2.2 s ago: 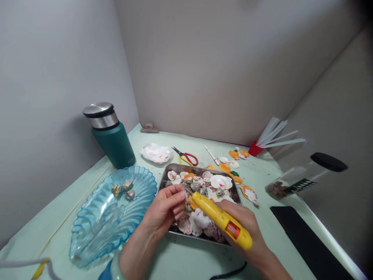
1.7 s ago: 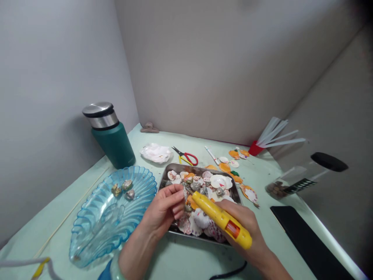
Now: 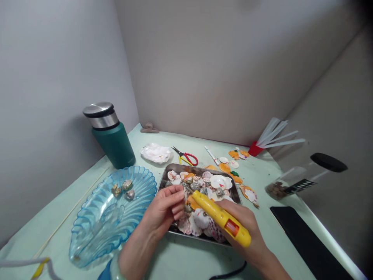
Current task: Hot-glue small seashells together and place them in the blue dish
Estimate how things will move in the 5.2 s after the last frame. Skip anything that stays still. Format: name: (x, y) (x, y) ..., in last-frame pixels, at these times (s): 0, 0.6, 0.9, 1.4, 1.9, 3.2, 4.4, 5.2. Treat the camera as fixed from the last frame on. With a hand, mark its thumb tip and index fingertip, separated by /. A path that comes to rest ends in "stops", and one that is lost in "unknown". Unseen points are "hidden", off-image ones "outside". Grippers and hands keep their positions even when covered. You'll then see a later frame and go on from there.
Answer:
yellow hot glue gun: (220, 217) (219, 217) (220, 220) (220, 220) (220, 222) (222, 221) (222, 219) (233, 178)
right hand: (216, 225)/(212, 213) (217, 227)/(213, 213) (217, 226)/(212, 213) (218, 228)/(212, 215) (219, 230)/(212, 218) (218, 228)/(213, 218) (215, 222)/(212, 218) (227, 184)/(231, 185)

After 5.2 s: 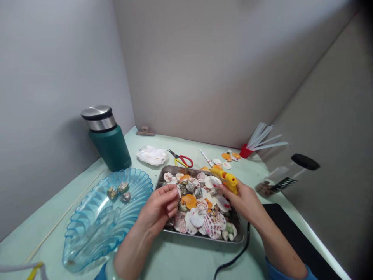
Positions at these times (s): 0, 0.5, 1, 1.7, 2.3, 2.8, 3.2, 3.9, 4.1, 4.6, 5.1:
yellow hot glue gun: (226, 178) (233, 181) (215, 209) (215, 207) (215, 209) (216, 212) (217, 211) (216, 214) stops
right hand: (220, 184)/(224, 185) (225, 190)/(225, 194) (208, 219)/(209, 218) (206, 216)/(208, 217) (205, 215)/(208, 218) (205, 216)/(206, 217) (206, 214)/(208, 216) (205, 218)/(206, 215) (205, 219)/(206, 216) (207, 223)/(206, 218) (209, 221)/(207, 214)

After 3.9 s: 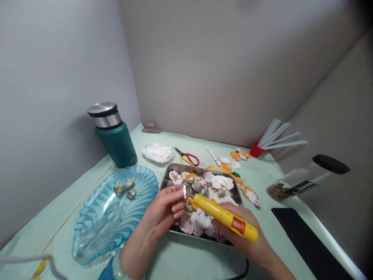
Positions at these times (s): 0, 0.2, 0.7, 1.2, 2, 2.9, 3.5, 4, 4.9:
yellow hot glue gun: (224, 217) (223, 218) (222, 221) (223, 220) (227, 206) (229, 198) (229, 197) (229, 198) (224, 201)
small white seashell piece: (185, 191) (184, 191) (184, 191) (184, 191) (176, 206) (176, 206) (177, 206) (178, 207) (196, 212)
left hand: (186, 192)/(184, 193) (186, 192)/(184, 192) (186, 193)/(185, 191) (186, 192)/(184, 192) (182, 187)/(178, 189) (169, 200)/(172, 204) (173, 202)/(173, 207) (172, 200)/(175, 203) (196, 196)/(192, 198)
right hand: (213, 221)/(213, 218) (212, 222)/(213, 219) (214, 226)/(214, 221) (217, 225)/(215, 217) (218, 210)/(219, 210) (220, 203)/(224, 206) (220, 204)/(223, 205) (220, 204)/(222, 204) (207, 204)/(205, 202)

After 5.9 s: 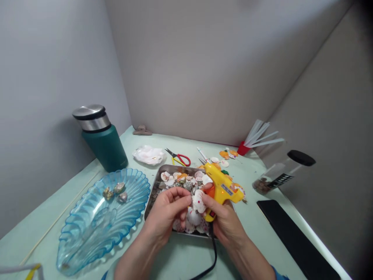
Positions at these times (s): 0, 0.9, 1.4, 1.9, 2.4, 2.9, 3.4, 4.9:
yellow hot glue gun: (220, 187) (218, 186) (209, 189) (220, 182) (211, 189) (205, 206) (201, 205) (202, 208)
small white seashell piece: (199, 201) (199, 199) (200, 202) (190, 197) (186, 201) (171, 193) stops
left hand: (195, 196)/(191, 198) (194, 198)/(189, 201) (194, 199)/(192, 190) (185, 191)/(181, 198) (191, 195)/(188, 203) (176, 185)/(175, 195) (175, 186)/(175, 194) (174, 187)/(176, 190)
right hand: (204, 194)/(206, 188) (203, 192)/(205, 188) (204, 192)/(200, 190) (205, 185)/(204, 186) (193, 195)/(196, 192) (194, 210)/(197, 216) stops

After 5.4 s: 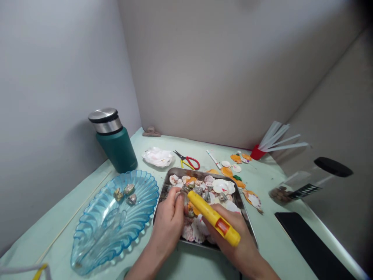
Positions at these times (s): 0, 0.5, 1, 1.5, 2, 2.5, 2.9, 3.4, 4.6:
left hand: (185, 196)/(187, 196) (183, 195)/(186, 197) (182, 190)/(183, 197) (180, 189)/(180, 198) (182, 189)/(183, 199) stops

